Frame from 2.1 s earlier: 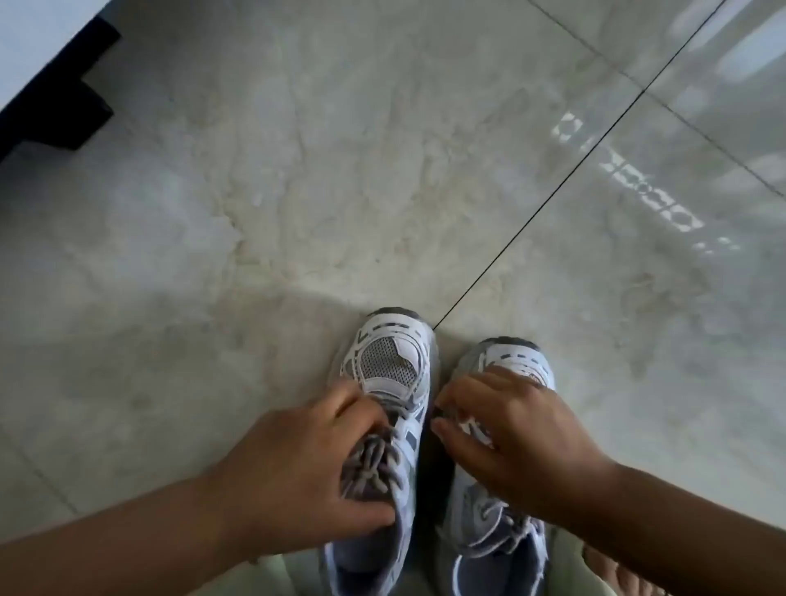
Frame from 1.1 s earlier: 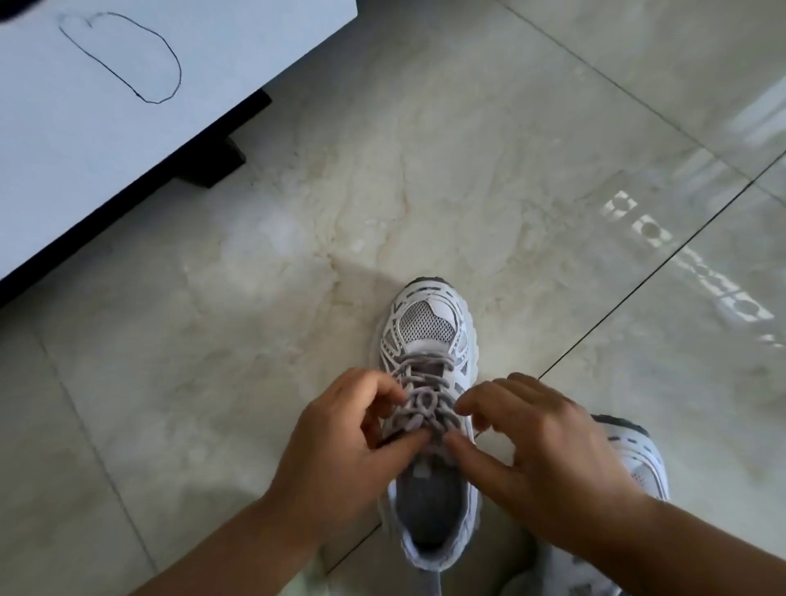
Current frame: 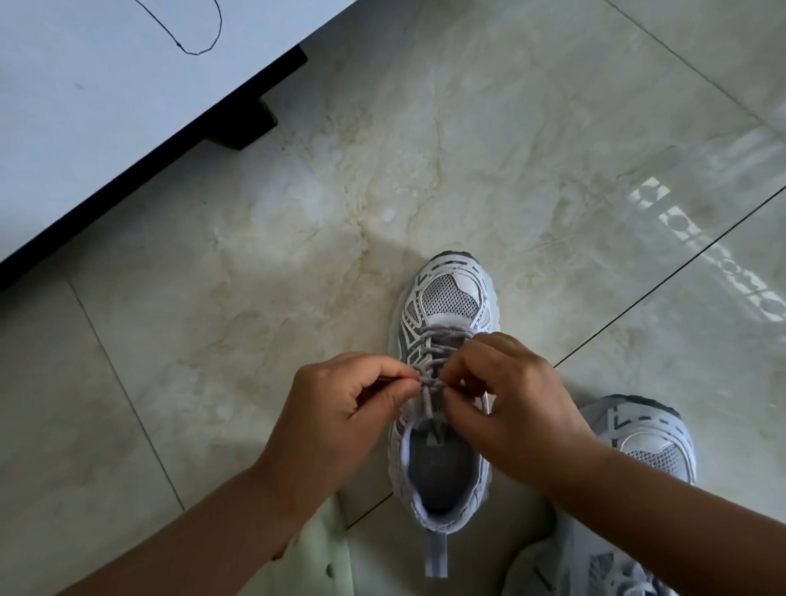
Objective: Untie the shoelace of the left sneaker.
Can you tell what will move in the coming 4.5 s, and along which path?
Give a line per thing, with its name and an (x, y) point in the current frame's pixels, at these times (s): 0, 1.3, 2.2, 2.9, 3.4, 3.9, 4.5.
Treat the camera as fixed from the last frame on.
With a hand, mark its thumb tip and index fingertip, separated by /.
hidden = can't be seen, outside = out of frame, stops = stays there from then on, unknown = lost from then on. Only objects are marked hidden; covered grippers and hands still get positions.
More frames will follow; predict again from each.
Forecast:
grey shoelace: (431, 372) (455, 373) (439, 387) (446, 373) (445, 374) (446, 372) (456, 374)
left hand: (421, 382)/(425, 371) (445, 387)/(461, 363) (439, 394)/(427, 389) (409, 365)/(422, 356) (445, 387)/(440, 376) (417, 397)/(438, 382) (488, 421)/(444, 386)
right hand: (446, 385)/(452, 389) (460, 394)/(453, 349) (441, 397)/(434, 379) (497, 388)/(533, 279) (462, 403)/(462, 401) (469, 382)/(480, 387) (461, 395)/(469, 396)

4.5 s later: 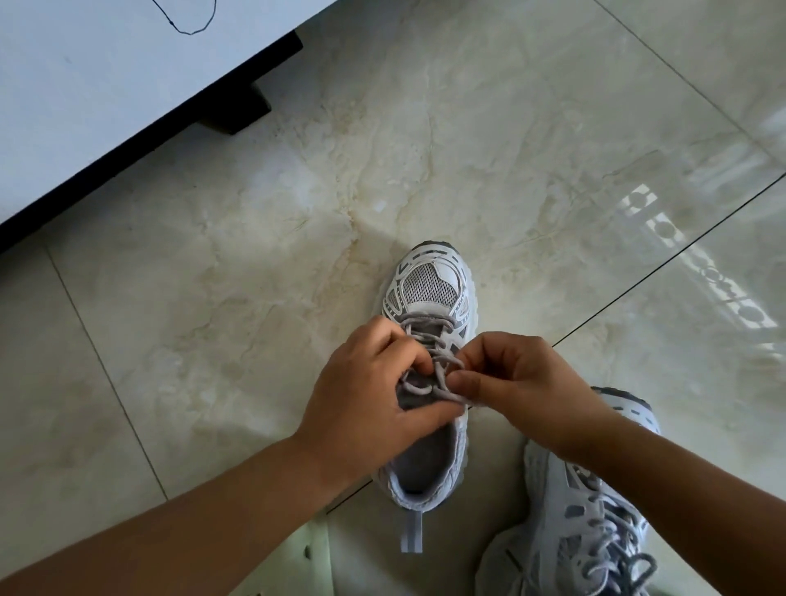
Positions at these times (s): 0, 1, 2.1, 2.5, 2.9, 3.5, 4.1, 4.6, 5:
grey shoelace: (438, 361) (448, 364) (452, 330) (427, 345) (424, 344) (422, 344) (422, 336) stops
left hand: (467, 407)/(427, 373) (449, 396)/(438, 369) (459, 405)/(442, 367) (402, 368)/(410, 361) (387, 345)/(382, 352) (388, 348)/(385, 355) (385, 352)/(384, 372) (373, 332)/(362, 304) (416, 382)/(411, 340)
right hand: (442, 382)/(450, 383) (498, 376)/(504, 373) (499, 383)/(527, 331) (420, 419)/(442, 376) (441, 398)/(467, 398) (439, 402)/(466, 402) (443, 399)/(472, 402) (447, 366)/(460, 384) (435, 358)/(442, 364)

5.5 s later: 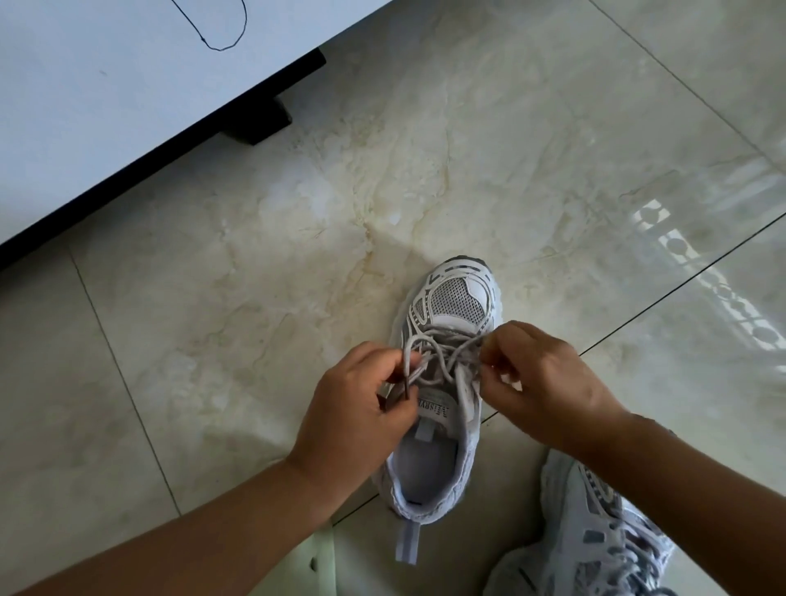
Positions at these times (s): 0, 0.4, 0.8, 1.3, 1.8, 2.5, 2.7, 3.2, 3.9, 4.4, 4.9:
white-grey mesh sneaker: (437, 387) (442, 388) (441, 388) (445, 389) (443, 390) (438, 393) (433, 392) (433, 395) (449, 398) stops
grey shoelace: (445, 351) (455, 354) (451, 360) (459, 362) (456, 356) (453, 356) (445, 357) (439, 358) (431, 358) (436, 356) (430, 351)
left hand: (412, 384)/(425, 357) (412, 386)/(425, 357) (413, 387)/(425, 357) (417, 381)/(427, 357) (406, 380)/(422, 346) (427, 356)/(426, 366) (416, 339)/(410, 341) (417, 364)/(410, 381) (351, 343)/(344, 357) (430, 400)/(435, 391) (394, 396)/(389, 360)
right hand: (476, 361)/(489, 368) (494, 364)/(509, 374) (465, 379)/(477, 404) (520, 389)/(536, 396) (518, 389)/(524, 393) (448, 418)/(479, 423) (459, 414)/(485, 426) (446, 417)/(480, 411) (478, 410)/(506, 409) (430, 412)/(445, 410) (441, 398)/(452, 409)

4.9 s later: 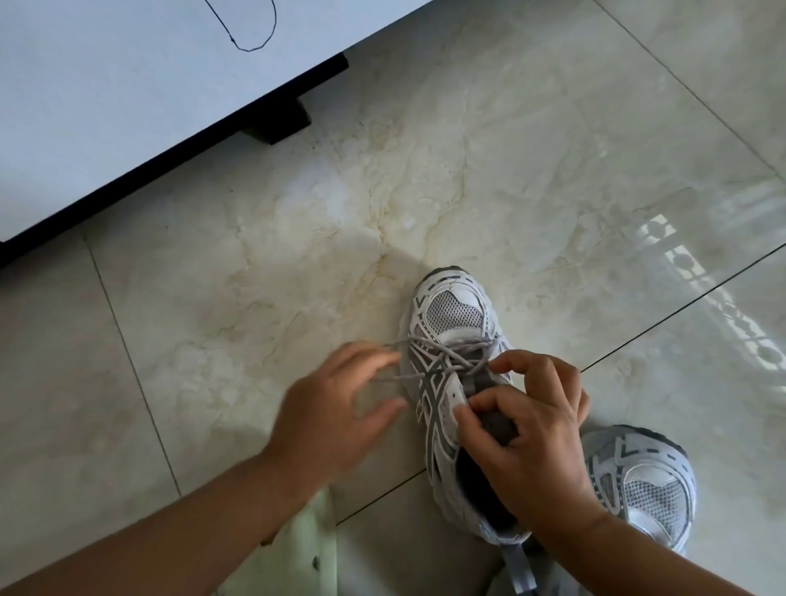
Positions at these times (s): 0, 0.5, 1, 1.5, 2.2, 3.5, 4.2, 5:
white-grey mesh sneaker: (467, 403) (472, 404) (475, 404) (480, 405) (481, 407) (482, 411) (480, 422) (478, 422)
grey shoelace: (442, 356) (474, 355) (492, 358) (487, 363) (477, 360) (469, 358) (479, 370) (475, 360)
left hand: (405, 399)/(402, 363) (465, 359)/(451, 361) (484, 357)/(473, 361) (467, 339)/(498, 327) (456, 329)/(489, 313) (444, 283)/(456, 284) (487, 314)/(501, 317) (462, 379)/(459, 379)
right hand: (454, 403)/(463, 415) (478, 406)/(498, 386) (497, 392)/(504, 403) (507, 392)/(514, 411) (503, 395)/(517, 412) (505, 398)/(515, 415) (498, 412)/(513, 426) (489, 402)/(514, 402)

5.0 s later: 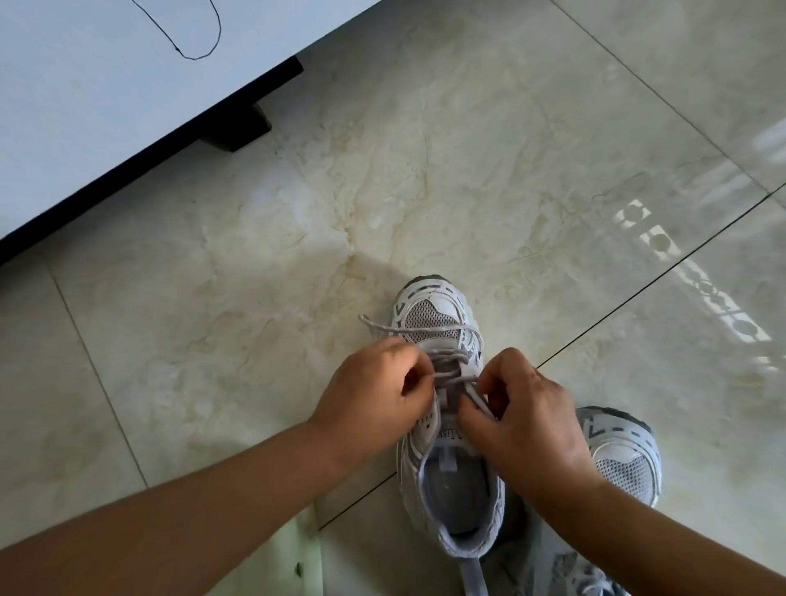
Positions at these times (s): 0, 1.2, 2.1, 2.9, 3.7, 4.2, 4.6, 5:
white-grey mesh sneaker: (447, 414) (452, 397) (448, 397) (462, 399) (469, 399) (469, 400) (474, 398) (457, 402)
grey shoelace: (442, 354) (454, 338) (446, 335) (447, 338) (441, 335) (454, 332) (468, 333) (460, 338)
left hand: (430, 374)/(428, 374) (424, 337)/(415, 344) (421, 346)/(414, 351) (412, 345)/(405, 351) (391, 337)/(387, 336) (432, 367)/(422, 362) (488, 399)/(469, 330) (427, 379)/(446, 335)
right hand: (457, 394)/(480, 392) (489, 388)/(507, 394) (428, 387)/(440, 405) (452, 391)/(460, 411) (459, 393)/(469, 412) (457, 394)/(468, 408) (491, 348)/(489, 344) (490, 347)/(496, 359)

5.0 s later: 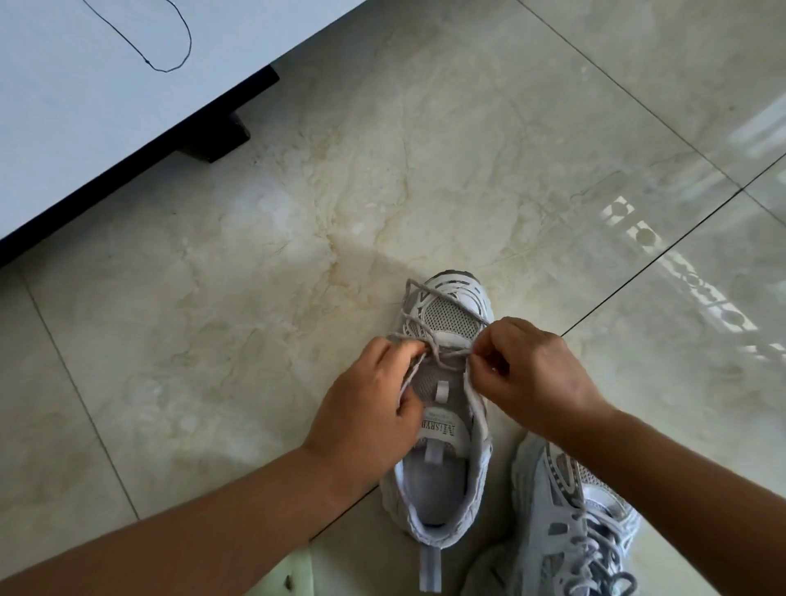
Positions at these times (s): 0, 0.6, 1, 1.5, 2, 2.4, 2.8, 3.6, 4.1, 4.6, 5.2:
white-grey mesh sneaker: (441, 407) (441, 406) (436, 406) (413, 413) stops
left hand: (410, 385)/(428, 340) (417, 381)/(435, 336) (403, 378)/(428, 335) (379, 401)/(401, 362) (379, 390)/(397, 358) (388, 388)/(400, 360) (381, 391)/(397, 358) (385, 387)/(399, 361) (389, 392)/(402, 361) (426, 359)/(425, 340) (412, 352)/(405, 364)
right hand: (471, 350)/(478, 362) (475, 357)/(482, 373) (471, 352)/(477, 364) (447, 363)/(456, 397) (511, 351)/(517, 361) (458, 374)/(459, 377) (495, 390)/(497, 382) (451, 372)/(447, 366) (454, 377)/(484, 396) (437, 385)/(449, 382) (435, 383)/(442, 365)

